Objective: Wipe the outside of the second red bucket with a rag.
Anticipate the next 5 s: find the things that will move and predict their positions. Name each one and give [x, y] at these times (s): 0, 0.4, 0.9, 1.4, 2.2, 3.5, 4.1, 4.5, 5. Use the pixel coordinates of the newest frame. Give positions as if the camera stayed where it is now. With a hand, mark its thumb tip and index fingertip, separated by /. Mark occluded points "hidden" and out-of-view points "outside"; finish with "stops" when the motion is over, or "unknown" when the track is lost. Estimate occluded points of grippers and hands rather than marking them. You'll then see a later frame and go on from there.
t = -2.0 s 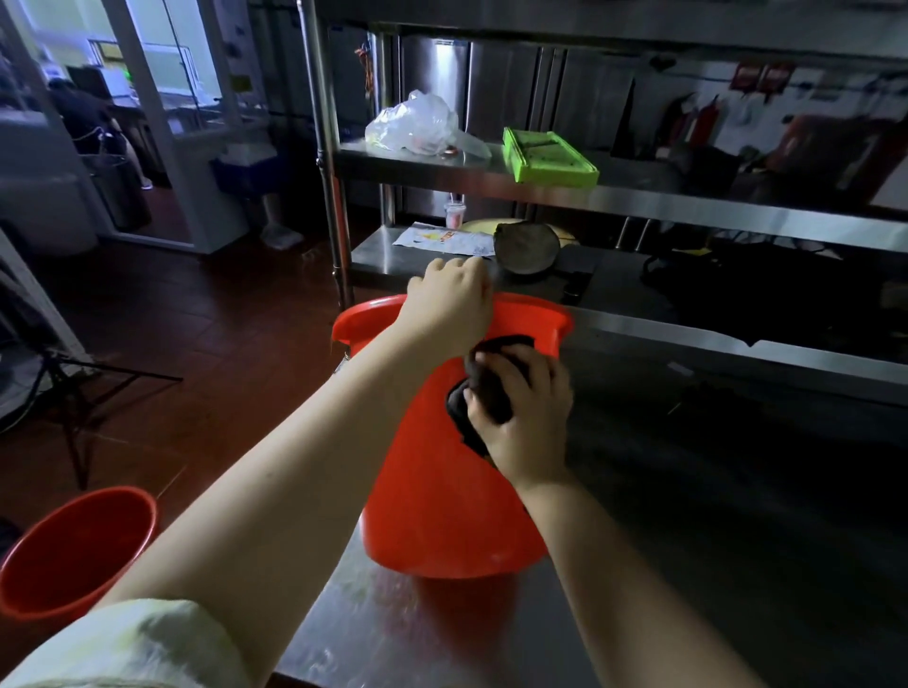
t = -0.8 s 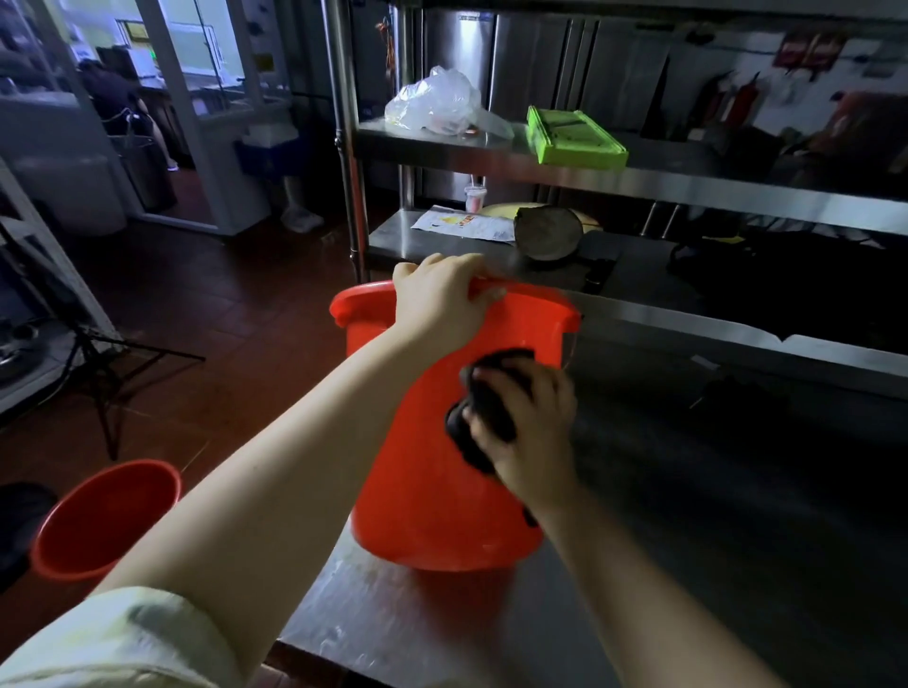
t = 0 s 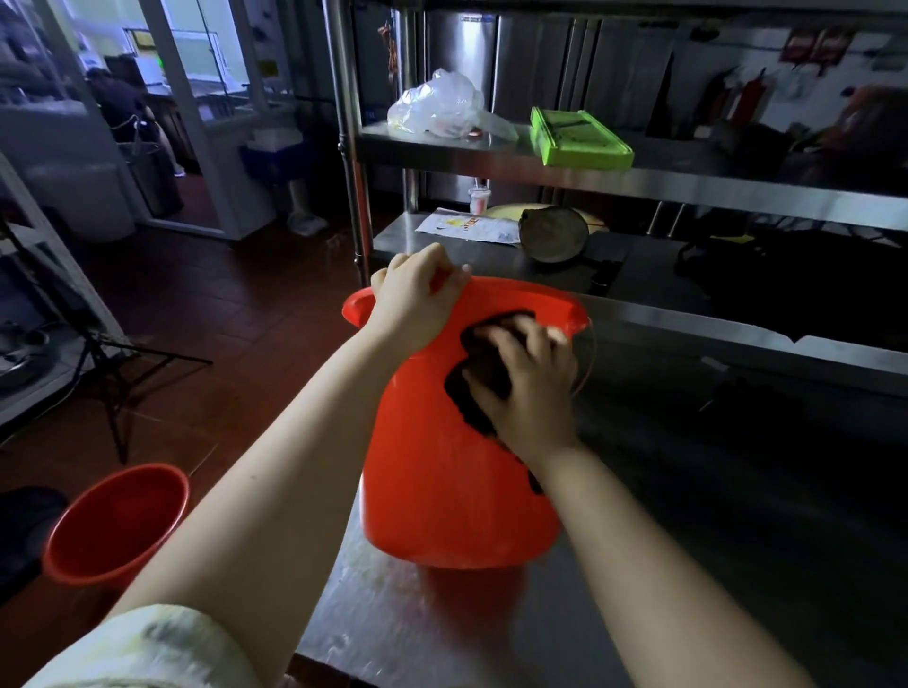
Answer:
red plastic bucket: [461, 418] [438, 404] [442, 421] [456, 424] [471, 409] [439, 390] [484, 400] [499, 397] [491, 401]
dark rag: [485, 376] [461, 490] [458, 357] [476, 457] [505, 366] [473, 376] [504, 351] [500, 480] [503, 392]
left hand: [467, 266]/[441, 282] [430, 265]/[442, 255] [469, 263]/[445, 276] [503, 292]/[488, 282] [501, 273]/[480, 274] [446, 252]/[432, 258] [502, 267]/[488, 270] [543, 262]/[529, 266] [541, 262]/[528, 261]
right hand: [468, 367]/[480, 330] [443, 509]/[442, 465] [444, 355]/[454, 317] [459, 469]/[458, 425] [491, 354]/[502, 320] [459, 375]/[469, 344] [491, 348]/[506, 315] [482, 501]/[479, 461] [493, 392]/[502, 361]

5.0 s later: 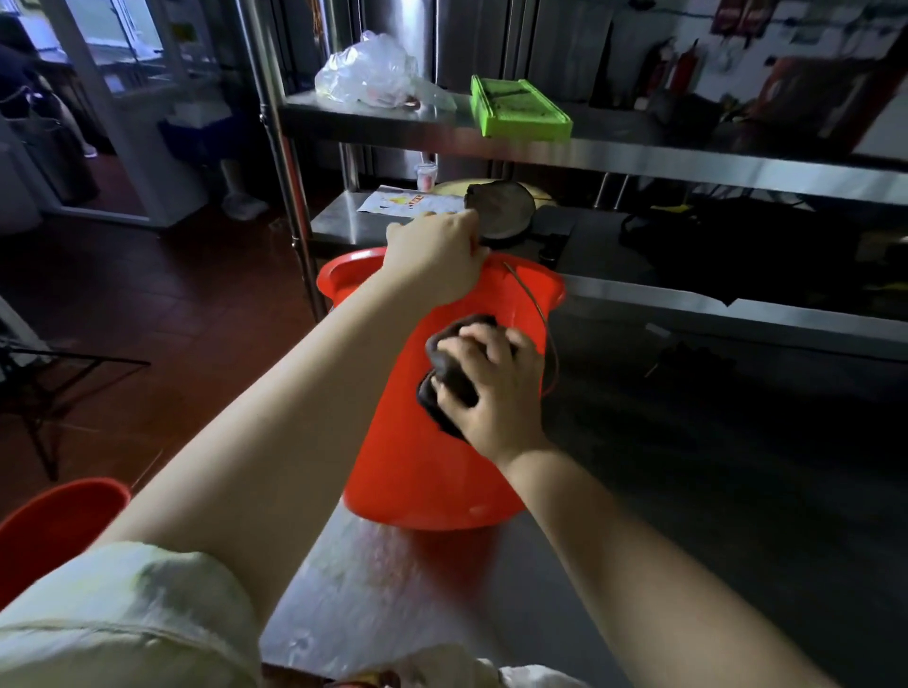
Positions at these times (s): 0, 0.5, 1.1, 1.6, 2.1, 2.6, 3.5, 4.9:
red plastic bucket: [440, 386] [452, 387] [432, 368] [405, 368] [410, 370] [419, 377] [401, 374] [427, 431]
dark rag: [451, 376] [477, 385] [451, 369] [426, 424] [430, 442] [464, 358] [430, 355] [461, 387]
left hand: [482, 238]/[470, 237] [482, 257]/[481, 243] [509, 249]/[483, 250] [477, 227]/[460, 248] [457, 229]/[471, 198] [465, 244]/[457, 245] [466, 244]/[464, 251] [507, 293]/[495, 298]
right hand: [441, 377]/[449, 343] [460, 386]/[467, 346] [437, 373]/[447, 336] [415, 418]/[434, 387] [420, 438]/[439, 406] [458, 346]/[483, 316] [417, 352]/[441, 321] [450, 386]/[477, 351]

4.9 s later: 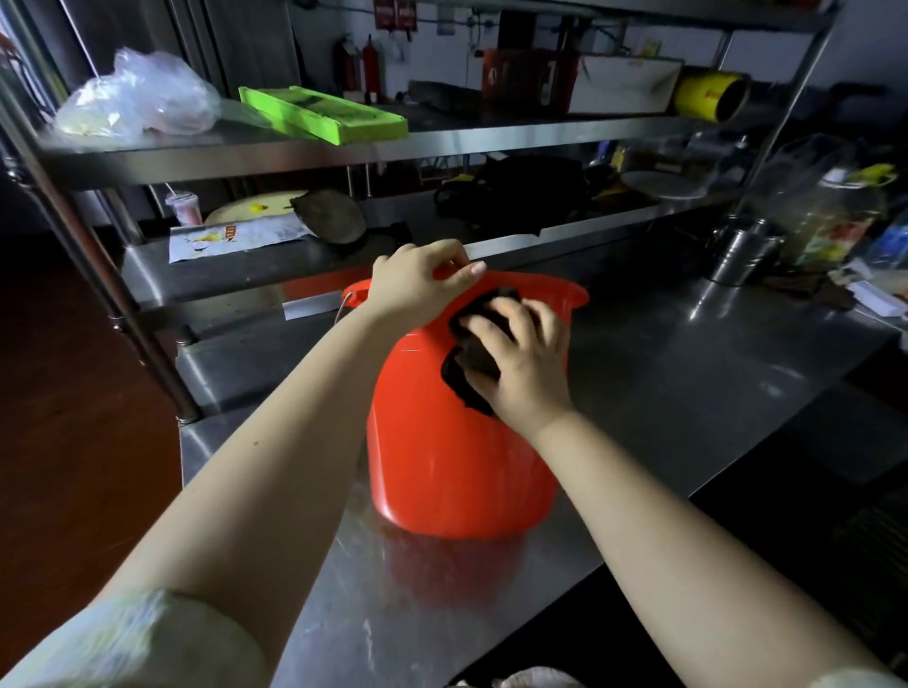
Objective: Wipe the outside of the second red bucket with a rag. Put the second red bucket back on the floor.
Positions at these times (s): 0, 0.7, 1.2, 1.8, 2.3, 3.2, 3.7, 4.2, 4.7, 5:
red plastic bucket: [464, 401] [449, 392] [430, 389] [395, 382] [381, 396] [382, 372] [420, 386] [443, 380] [441, 389] [429, 389]
dark rag: [475, 352] [477, 345] [458, 463] [457, 456] [426, 377] [451, 476] [521, 469] [541, 500] [557, 503] [557, 503]
left hand: [481, 261]/[461, 273] [464, 245]/[448, 261] [469, 256]/[448, 258] [409, 248]/[393, 250] [368, 235]/[366, 244] [353, 237]/[339, 245] [462, 406]/[441, 395] [482, 451]/[468, 440] [315, 358]/[271, 332] [327, 392]/[287, 355]
right hand: [467, 355]/[471, 319] [466, 333]/[474, 299] [446, 482]/[441, 441] [448, 449]/[449, 416] [414, 372]/[419, 336] [446, 480]/[448, 446] [501, 474]/[519, 459] [528, 497]/[536, 467] [549, 322]/[550, 310] [523, 370]/[543, 325]

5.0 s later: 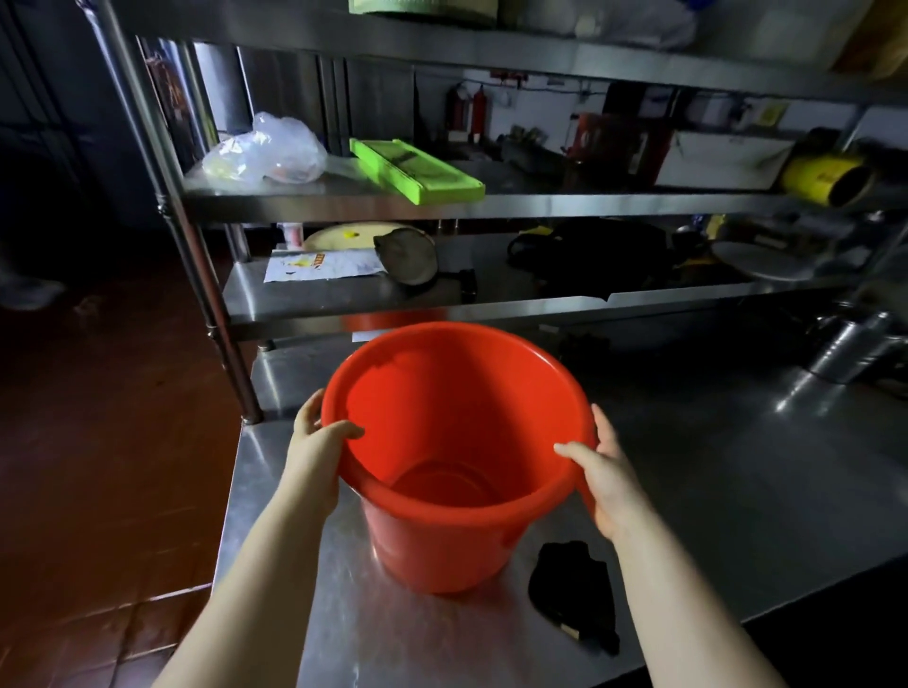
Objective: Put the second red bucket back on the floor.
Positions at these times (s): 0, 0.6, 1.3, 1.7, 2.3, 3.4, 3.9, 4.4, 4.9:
red plastic bucket: [454, 451] [357, 427] outside outside outside [161, 509] [199, 535] [229, 523] [234, 527]
left hand: [359, 435]/[333, 392] [216, 460]/[172, 405] outside outside outside [63, 524]/[76, 513] [125, 547]/[130, 534] [162, 534]/[163, 524] [159, 549]/[160, 538]
right hand: [553, 449]/[585, 404] [471, 420]/[495, 351] outside/[20, 459] outside/[3, 461] [38, 477]/[84, 412] [218, 516]/[227, 504] [248, 540]/[261, 534] [267, 538]/[287, 517] [255, 544]/[270, 534]

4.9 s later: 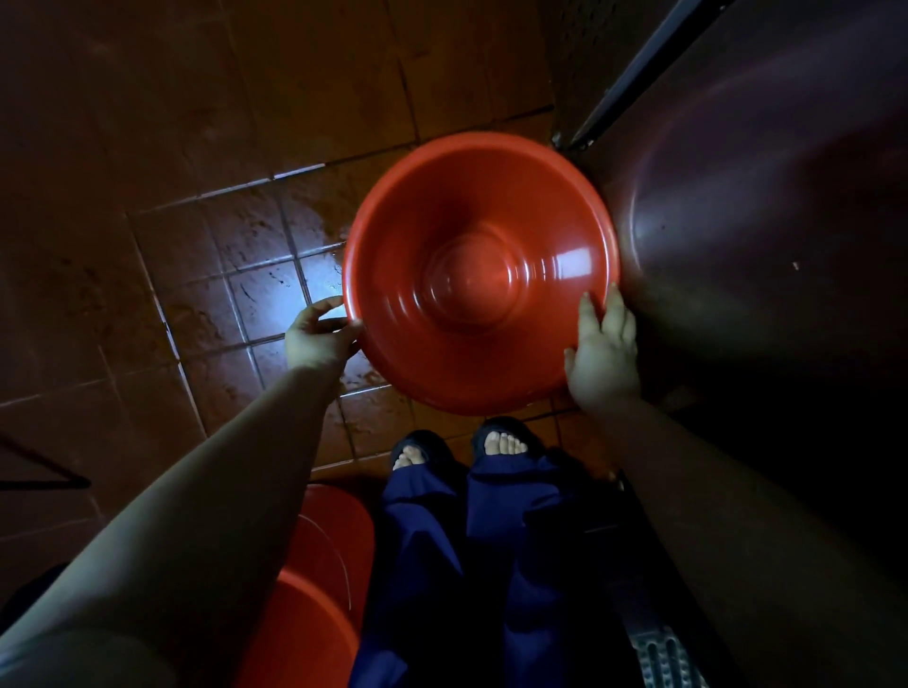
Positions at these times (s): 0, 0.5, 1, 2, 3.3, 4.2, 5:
red plastic bucket: [305, 610] [305, 610] [305, 610] [305, 610] [305, 610] [279, 612] outside
left hand: [357, 330]/[343, 305] [378, 343]/[373, 309] [419, 443]/[426, 400] outside outside outside/[153, 661] outside
right hand: [563, 330]/[576, 297] [566, 369]/[565, 321] [497, 442]/[497, 399] outside outside outside/[368, 642] outside

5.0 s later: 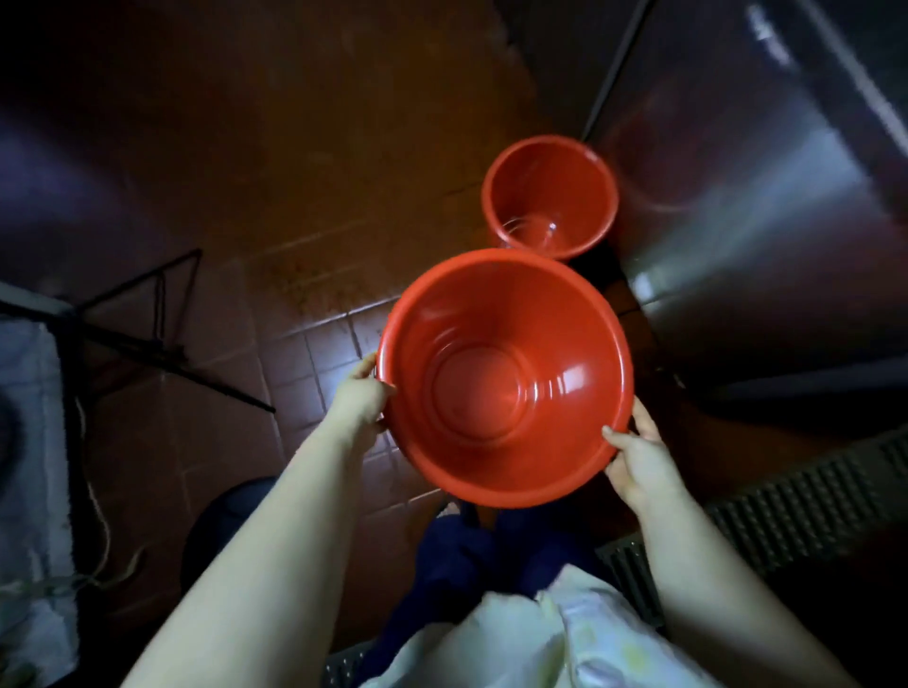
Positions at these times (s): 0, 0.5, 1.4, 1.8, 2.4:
red plastic bucket: [505, 377] [652, 303] [608, 322] [603, 318] [614, 314]
left hand: [393, 400]/[395, 348] [537, 294]/[558, 251] [534, 313]/[531, 290] [535, 311]/[534, 289] [558, 302]/[556, 283]
right hand: [598, 437]/[612, 388] [741, 388]/[768, 349] [654, 375]/[672, 365] [643, 369]/[662, 357] [653, 363]/[660, 343]

